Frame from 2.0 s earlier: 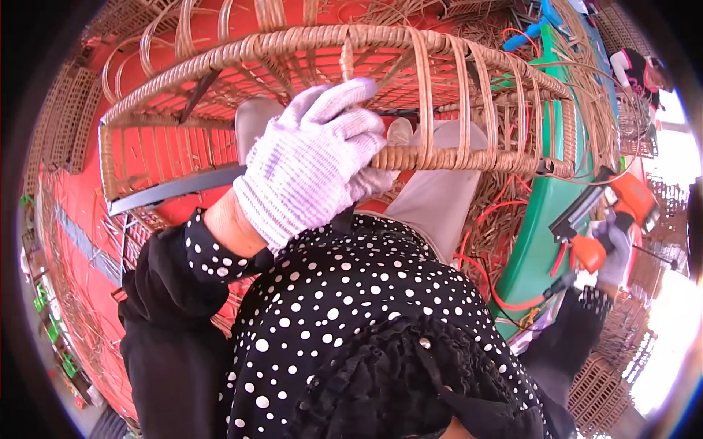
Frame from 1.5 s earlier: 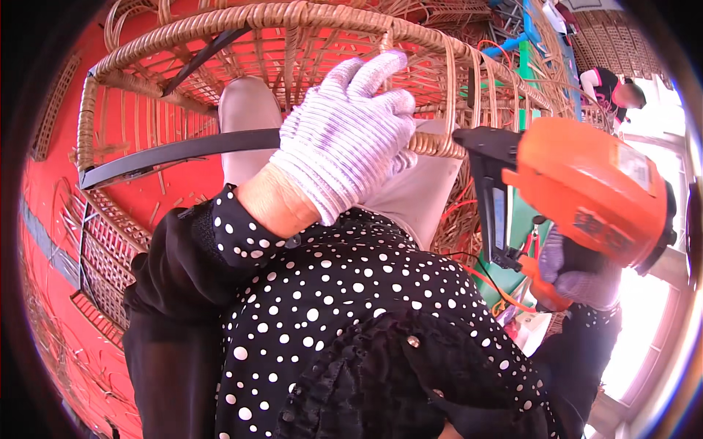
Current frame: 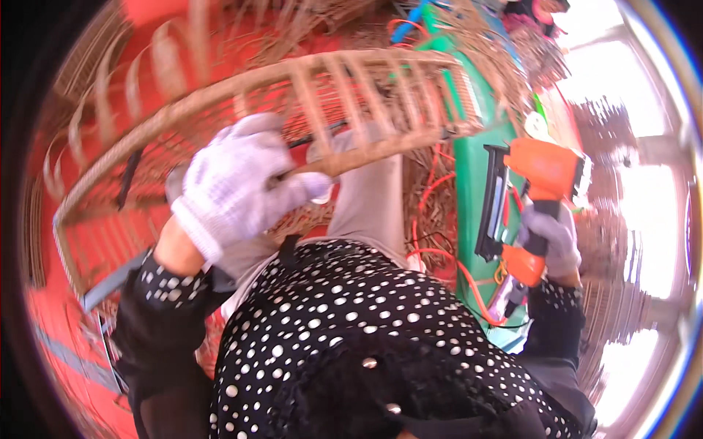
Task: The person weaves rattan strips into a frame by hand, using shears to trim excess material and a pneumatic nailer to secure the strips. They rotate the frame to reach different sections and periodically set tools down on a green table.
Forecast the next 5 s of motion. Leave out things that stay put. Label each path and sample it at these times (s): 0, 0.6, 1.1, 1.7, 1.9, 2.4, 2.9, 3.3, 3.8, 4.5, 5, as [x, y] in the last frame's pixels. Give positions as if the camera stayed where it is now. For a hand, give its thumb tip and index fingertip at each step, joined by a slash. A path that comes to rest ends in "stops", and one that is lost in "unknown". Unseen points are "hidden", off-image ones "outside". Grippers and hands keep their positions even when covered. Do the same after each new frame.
woven rattan frame: [275, 137] [350, 122] [289, 127] [228, 139] [220, 139] [256, 126] [257, 141] [242, 143] [246, 109] [252, 88] [273, 90]
orange pneumatic nailer: [533, 203] [495, 147] stops
red-handled shears: hidden [506, 214] [524, 223] [340, 172] [347, 167] [510, 209] [513, 230] stops
tan rattan strip: hidden hidden hidden [205, 62] [205, 62] outside [303, 173] [336, 220] [320, 182] [283, 92] [270, 70]
left hand: [311, 191]/[282, 177] [288, 156]/[268, 143] [286, 157]/[286, 147] [295, 145]/[291, 134] [290, 150]/[291, 134] [255, 40]/[248, 54] [270, 149]/[289, 119] [287, 196]/[261, 140] [289, 144]/[280, 98] [274, 97]/[257, 68] [289, 87]/[281, 90]
right hand: [538, 219]/[530, 207] [512, 174]/[524, 173] [511, 221]/[523, 202] [369, 177]/[340, 122] [369, 169]/[357, 135] [505, 213]/[524, 195] [334, 157]/[306, 222] [335, 201]/[327, 237] [325, 209]/[328, 234] [244, 72]/[247, 54] [302, 154]/[292, 140]

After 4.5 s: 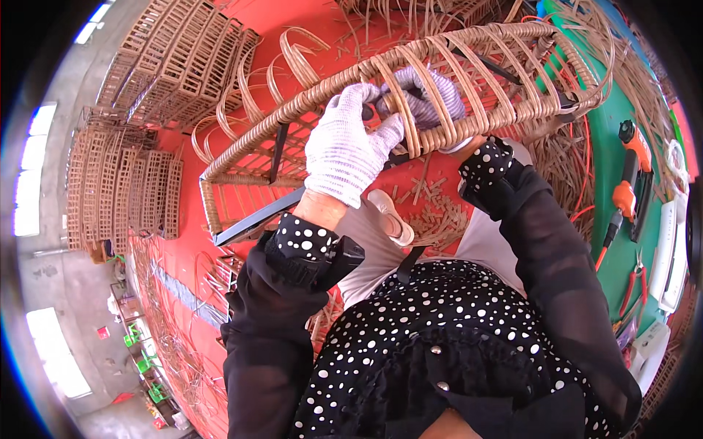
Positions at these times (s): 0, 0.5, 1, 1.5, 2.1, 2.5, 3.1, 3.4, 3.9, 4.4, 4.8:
woven rattan frame: [373, 110] [386, 121] [372, 134] [381, 139] [379, 136] [387, 135] [369, 148] [360, 144] [359, 147] [370, 148] [361, 161]
tan rattan strip: [404, 115] [376, 104] [349, 151] [374, 131] [382, 117] [384, 120] [421, 211] [428, 193] [411, 172] [409, 192] [413, 201]
left hand: [394, 123]/[370, 94] [401, 118]/[396, 119] [361, 153]/[393, 163] [350, 107]/[385, 123] [361, 76]/[397, 103] [346, 69]/[385, 94] [428, 286]/[439, 280] [431, 250]/[436, 237] [400, 156]/[399, 181] [425, 240]/[427, 221] [417, 249]/[424, 235]
right hand: [364, 92]/[364, 73] [424, 183]/[418, 164] [416, 191]/[414, 199] [399, 123]/[427, 144] [428, 156]/[445, 161] [418, 143]/[428, 136] [440, 177]/[419, 161] [426, 197]/[423, 153] [421, 192]/[429, 164] [424, 188]/[423, 162] [414, 204]/[405, 170]

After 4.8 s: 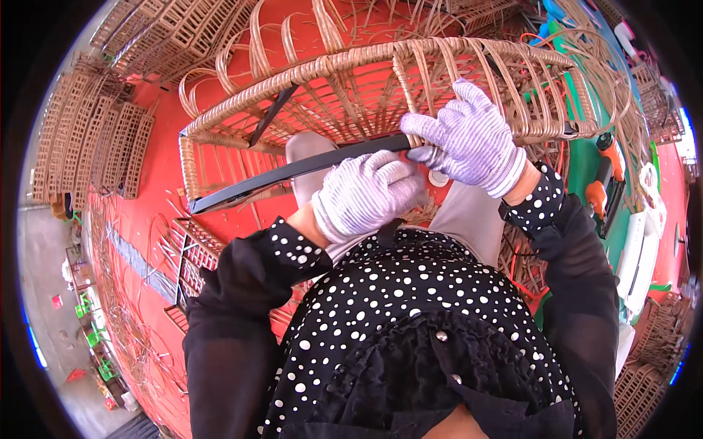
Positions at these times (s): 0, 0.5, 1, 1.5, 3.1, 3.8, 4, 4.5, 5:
woven rattan frame: [368, 104] [376, 103] [383, 103] [384, 103] [379, 118] [359, 124] [348, 129] [340, 131] [338, 128]
orange pneumatic nailer: [606, 179] [606, 179] [606, 179] [606, 179] [630, 196] [587, 200] [555, 187] [543, 180] [544, 152]
tan rattan strip: [414, 148] [410, 146] [409, 149] [410, 155] [421, 159] [434, 154] hidden hidden hidden
left hand: [408, 200]/[418, 185] [396, 153]/[390, 167] [396, 128]/[399, 126] [422, 173]/[426, 135] [413, 176]/[406, 158] [427, 172]/[416, 154] [418, 173]/[409, 157] [414, 174]/[410, 152] [410, 181]/[416, 135]
right hand: [412, 154]/[409, 120] [413, 159]/[409, 125] [408, 167]/[409, 132] [410, 166]/[415, 134] [627, 186]/[625, 186] [584, 280]/[601, 249] [570, 252]/[582, 225] [559, 220]/[564, 211] [566, 201]/[568, 209]

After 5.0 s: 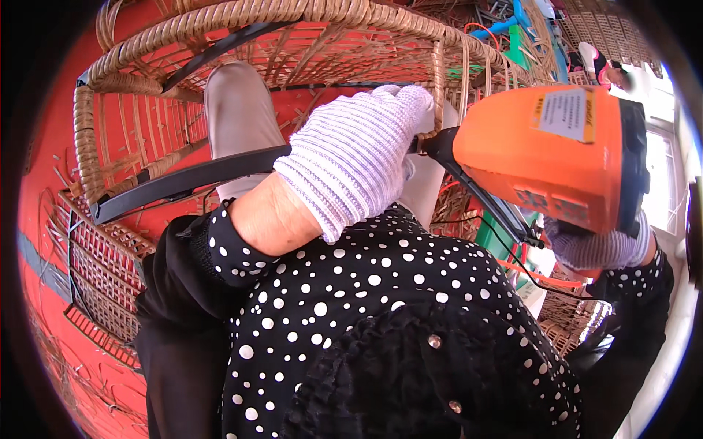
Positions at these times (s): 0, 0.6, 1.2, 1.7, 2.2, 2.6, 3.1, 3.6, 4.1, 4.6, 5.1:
woven rattan frame: [313, 77] [370, 69] [404, 66] [409, 61] [404, 56] [425, 64] [392, 54] [371, 58] [365, 59] [367, 51] [399, 57]
orange pneumatic nailer: [538, 170] [547, 231] [520, 189] [529, 195] stops
tan rattan strip: hidden hidden outside outside outside [450, 121] [467, 152] [450, 169] [415, 163] [390, 73] [417, 80]
left hand: [399, 161]/[418, 113] [412, 153]/[406, 125] [431, 151]/[428, 113] [416, 49]/[404, 19] outside [405, 52]/[420, 35] [396, 38]/[433, 21] outside outside [364, 62]/[370, 47] [408, 105]/[398, 92]
right hand: [564, 224]/[559, 226] [539, 244]/[539, 235] [512, 183]/[527, 184] [440, 157]/[451, 134] [424, 146]/[436, 120] [446, 131]/[458, 114] [494, 129]/[460, 149] [436, 195]/[427, 210] [397, 196]/[393, 208] [353, 92]/[349, 78] [375, 188]/[365, 187]

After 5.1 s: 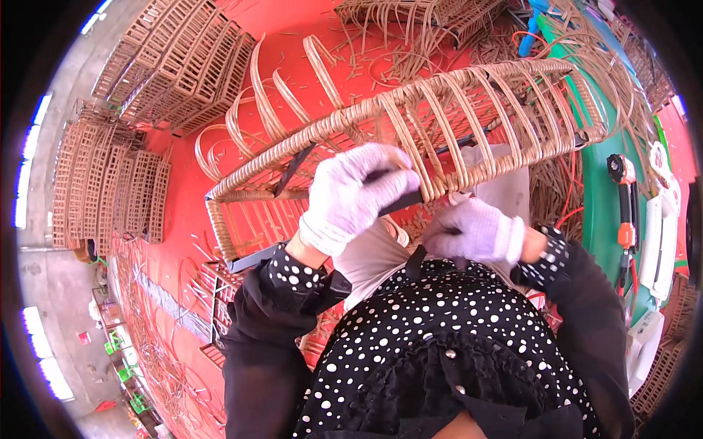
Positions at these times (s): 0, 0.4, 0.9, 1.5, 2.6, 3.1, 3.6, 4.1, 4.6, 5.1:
woven rattan frame: [390, 143] [396, 150] [396, 149] [388, 154] [385, 154] [374, 163] [375, 162] [379, 163] [445, 149] [409, 163]
tan rattan strip: [398, 159] [387, 126] [362, 125] [429, 230] [408, 185] [409, 207] [406, 195] [406, 208] hidden hidden
left hand: [411, 177]/[406, 168] [409, 155]/[408, 155] [361, 132]/[379, 128] [426, 266]/[441, 249] [423, 203]/[423, 189] [405, 253]/[416, 245] [395, 191]/[403, 180] [406, 224]/[398, 198] [401, 221]/[395, 194] [416, 229]/[404, 202]
right hand: [434, 246]/[432, 246] [405, 134]/[420, 142] [420, 162]/[430, 166] [439, 201]/[425, 175] [415, 188]/[412, 162] [411, 211]/[411, 177] [420, 189]/[420, 178] [419, 196]/[414, 182] [620, 170]/[634, 160] [627, 195]/[634, 182]

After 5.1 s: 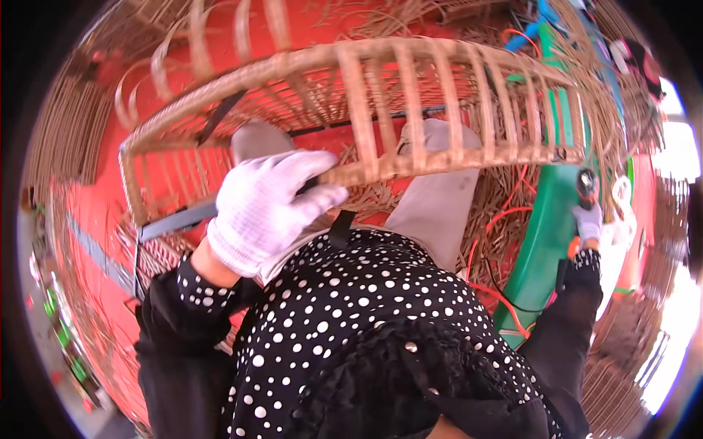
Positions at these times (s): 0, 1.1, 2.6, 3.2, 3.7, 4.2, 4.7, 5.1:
woven rattan frame: [341, 121] [266, 131] [412, 105] [372, 100] [285, 107] [274, 114] [307, 100] [349, 80]
orange pneumatic nailer: [584, 209] [186, 250] [594, 205] [587, 182] stops
red-handled shears: hidden hidden [568, 284] [568, 284] [587, 250] [364, 166] [541, 175] [562, 235]
left hand: [336, 199]/[326, 165] [348, 188]/[334, 173] [302, 150]/[286, 163] [315, 151]/[322, 137] [343, 121]/[321, 149] [344, 136]/[334, 161] [222, 62]/[228, 59] [313, 31]/[306, 26]
right hand: [576, 206]/[586, 197] [471, 285]/[470, 232] [590, 194]/[589, 197] [556, 287]/[564, 274] [573, 248]/[585, 234] [404, 189]/[414, 127] [517, 198]/[560, 163] [554, 224]/[555, 216]

